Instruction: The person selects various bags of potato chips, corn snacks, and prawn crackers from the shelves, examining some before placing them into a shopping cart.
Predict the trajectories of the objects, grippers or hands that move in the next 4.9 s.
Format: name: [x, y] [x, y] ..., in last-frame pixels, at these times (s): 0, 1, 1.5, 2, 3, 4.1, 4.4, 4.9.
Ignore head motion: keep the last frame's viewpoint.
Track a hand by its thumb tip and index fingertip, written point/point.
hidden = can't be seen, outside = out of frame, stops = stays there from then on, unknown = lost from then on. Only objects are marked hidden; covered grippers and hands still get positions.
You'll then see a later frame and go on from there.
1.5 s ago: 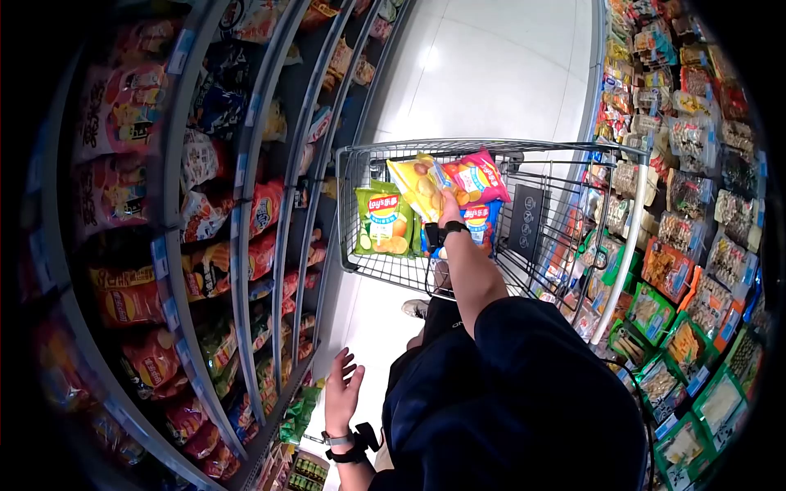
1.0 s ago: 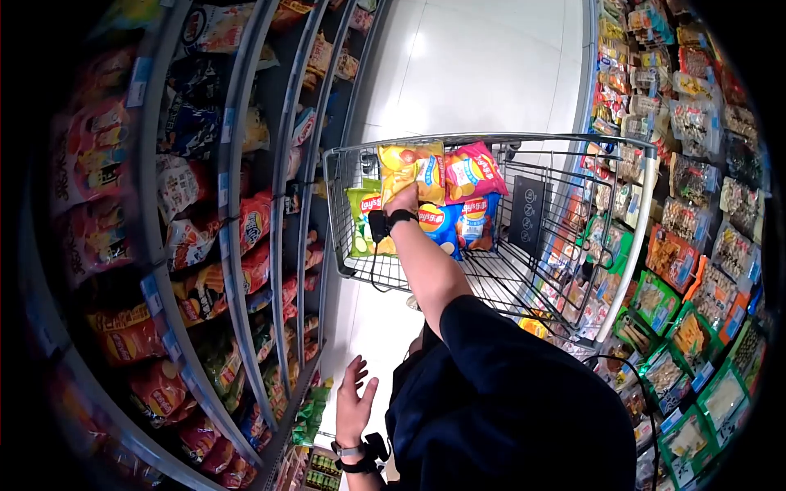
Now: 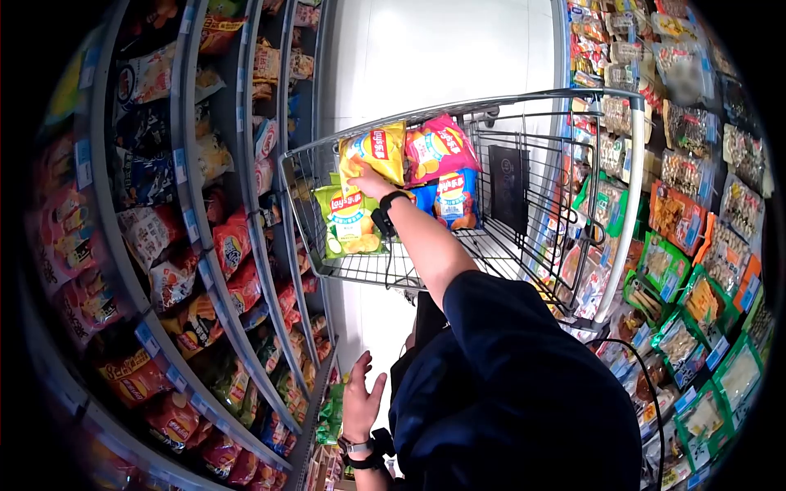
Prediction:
wire shopping cart: [461, 203] [461, 203] [461, 203] [461, 203] [449, 212] [446, 167] [472, 153] [596, 154]
yellow Lay's chip bag: [373, 156] [373, 158] [367, 160] [369, 164] [382, 82] stops
pink Lay's chip bag: hidden hidden hidden hidden hidden [174, 490] [200, 410] [532, 87]
left hand: [383, 373]/[367, 352] [380, 369]/[364, 349] [377, 367]/[362, 348] [366, 367]/[352, 348] outside [177, 484]/[159, 485] [190, 403]/[170, 383] [470, 174]/[380, 51]
right hand: [347, 178]/[356, 156] [446, 160]/[462, 140] [381, 171]/[356, 157] [386, 178]/[365, 162] [446, 298]/[449, 282] [441, 246]/[448, 230] [449, 246]/[442, 226] [556, 146]/[557, 85]

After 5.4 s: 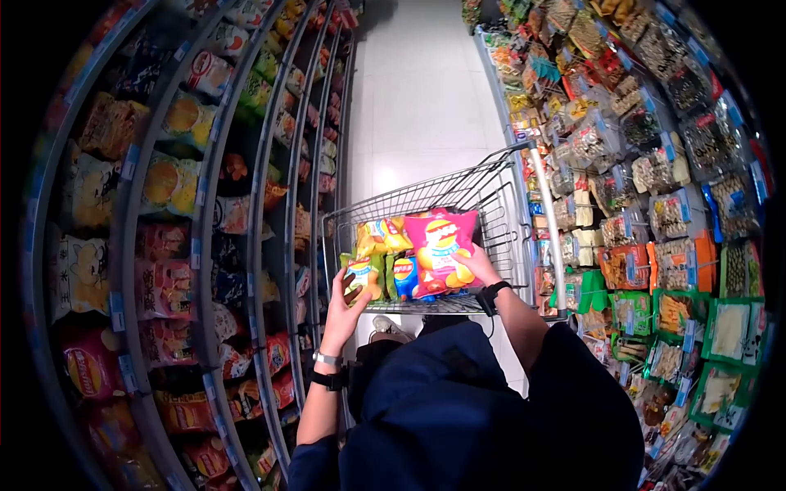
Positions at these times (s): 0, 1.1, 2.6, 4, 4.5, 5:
wire shopping cart: [436, 245] [413, 250] [386, 276] [428, 251] [427, 249] [421, 216]
pink Lay's chip bag: [442, 253] [462, 218] stops
magenta Lay's bag with black top: [91, 365] [96, 355] [357, 220] [421, 224] stops
left hand: [370, 292]/[346, 265] [77, 392]/[75, 388] [302, 308]/[294, 287] [266, 336]/[267, 324] [200, 326]/[197, 310] [81, 327]/[72, 316]
right hand: [451, 251]/[454, 238] [451, 267]/[452, 272] [328, 270]/[332, 252] [443, 297]/[448, 298] [418, 297]/[426, 295] [412, 275]/[419, 264]

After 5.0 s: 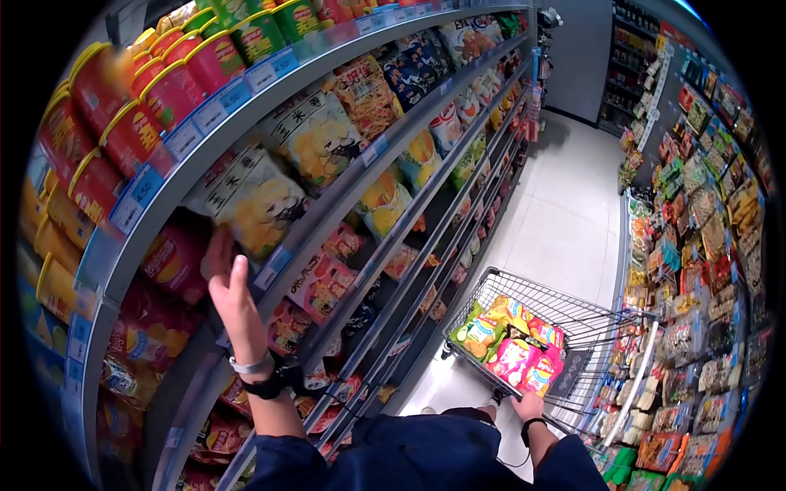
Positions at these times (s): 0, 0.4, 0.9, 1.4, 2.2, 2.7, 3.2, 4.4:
wire shopping cart: [543, 352] [562, 333] [569, 326] [584, 313] [584, 313] [584, 313] [572, 315] [565, 326]
white corn snack bag: [252, 200] [242, 198] [249, 213] [485, 220] [549, 310] [570, 307] stops
white corn snack bag: [317, 137] [317, 137] [317, 137] [317, 137] [317, 137] [317, 137] [317, 137] [393, 149]
left hand: [236, 252]/[221, 227] [236, 223]/[226, 220] [243, 258]/[223, 248] [509, 248]/[499, 226] [564, 290]/[553, 279] [528, 301]/[518, 295] [482, 248]/[474, 240] [392, 157]/[373, 140]
right hand: [512, 396]/[520, 389] [534, 380]/[538, 373] [559, 371]/[555, 366] [581, 330]/[575, 324] [584, 295]/[577, 288] [571, 316]/[565, 325] [598, 310]/[592, 305] [622, 292]/[618, 290]

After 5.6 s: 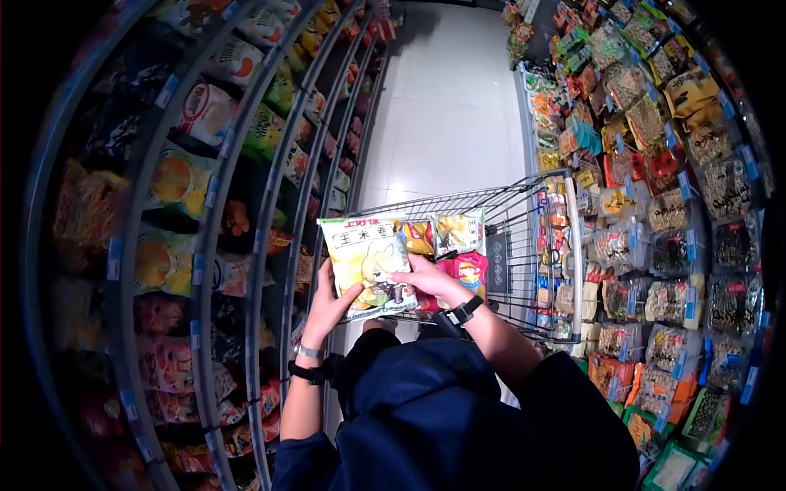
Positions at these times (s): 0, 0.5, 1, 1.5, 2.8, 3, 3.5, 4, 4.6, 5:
wire shopping cart: [464, 260] [464, 260] [464, 260] [464, 260] [464, 260] [455, 259] [459, 246] [462, 225] [457, 204] [455, 197]
white corn snack bag: [367, 264] [407, 241] [400, 237] [400, 235] [418, 183] stops
red and yellow prawn cracker bag: [88, 215] [88, 215] [88, 215] [88, 215] [88, 215] [88, 215] [88, 215] [84, 204] [80, 210] [144, 240]
left hand: [357, 285]/[333, 256] [282, 300]/[275, 290] [265, 298]/[266, 290] [287, 305]/[287, 295] [350, 323]/[338, 302] [357, 314]/[350, 296] [148, 274]/[151, 261] [56, 220]/[50, 237] [79, 232]/[67, 230] [115, 256]/[98, 260]
right hand: [389, 272]/[384, 257] [396, 244]/[396, 249] [384, 242]/[409, 225] [382, 243]/[409, 223] [481, 255]/[481, 244] [475, 305]/[475, 296] [469, 319]/[477, 309] [469, 289]/[472, 281] [446, 243]/[456, 248] [391, 182]/[388, 171]

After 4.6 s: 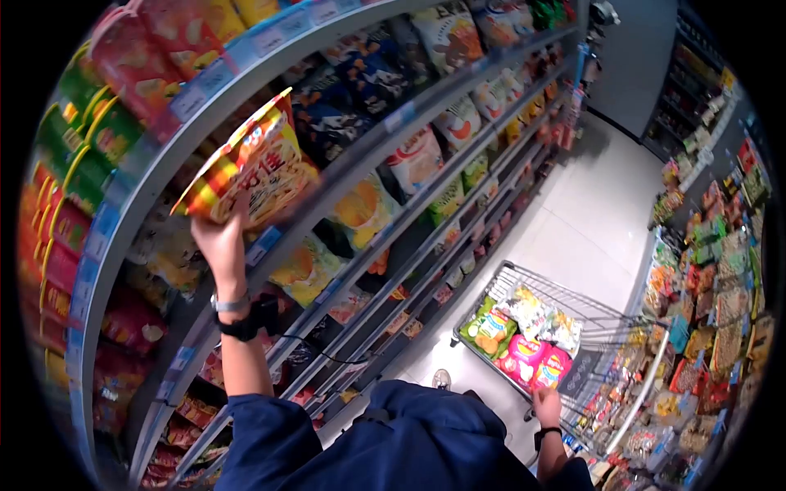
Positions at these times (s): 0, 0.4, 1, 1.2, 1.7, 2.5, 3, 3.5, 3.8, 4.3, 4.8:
red and yellow prawn cracker bag: [249, 169] [316, 272] [490, 294] [497, 292] [518, 284] [502, 295] [499, 301] [500, 298] [498, 301] [519, 247] [519, 247]
left hand: [240, 197]/[222, 180] [286, 270]/[258, 256] [492, 266]/[488, 258] [499, 260]/[496, 254] [505, 300]/[512, 276] [445, 348]/[445, 339] [450, 346]/[450, 340] [443, 329]/[445, 333] [432, 354]/[432, 356] [420, 329]/[422, 324] [434, 327]/[438, 319]
right hand: [536, 387]/[539, 393] [546, 342]/[548, 331] [526, 308]/[528, 297] [530, 295]/[535, 283] [526, 270]/[528, 258] [507, 284]/[516, 278] [506, 285]/[518, 281] [498, 290]/[507, 265] [493, 301]/[502, 273] [511, 340]/[520, 324] [537, 389]/[539, 395]

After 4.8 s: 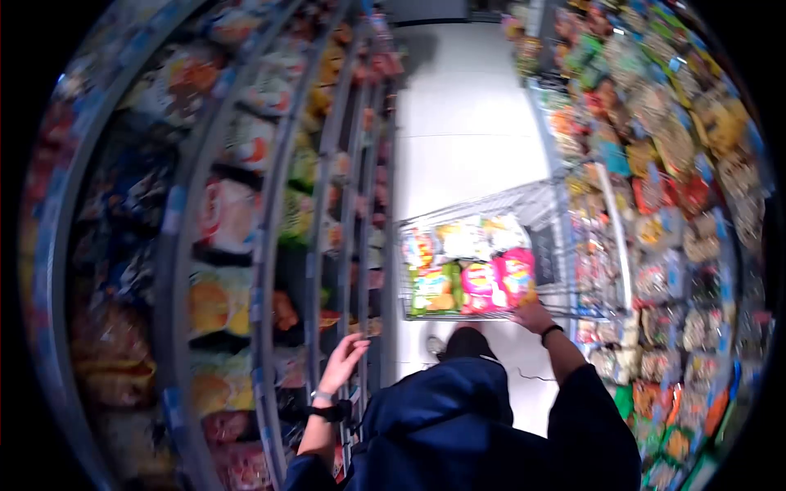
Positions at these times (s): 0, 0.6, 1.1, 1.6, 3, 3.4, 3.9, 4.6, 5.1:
wire shopping cart: [504, 258] [505, 237] [498, 197] [493, 183] [489, 177] [490, 185] [485, 176] [492, 179] [491, 179]
dark blue snack bag: [120, 264] [120, 264] [123, 275] [200, 207] [519, 195] stops
left hand: [362, 345]/[362, 333] [130, 325]/[123, 315] [133, 277]/[114, 294] [234, 203]/[166, 204] [332, 156]/[331, 159] [179, 158]/[163, 155] [126, 190]/[112, 210] [136, 220]/[104, 234] [128, 228]/[107, 221]
right hand: [512, 316]/[519, 317] [517, 293]/[527, 289] [509, 249]/[513, 241] [505, 231]/[504, 221] [532, 190]/[540, 196] [522, 186]/[526, 190] [525, 190]/[524, 191] [535, 195]/[533, 195] [533, 199]/[532, 197]

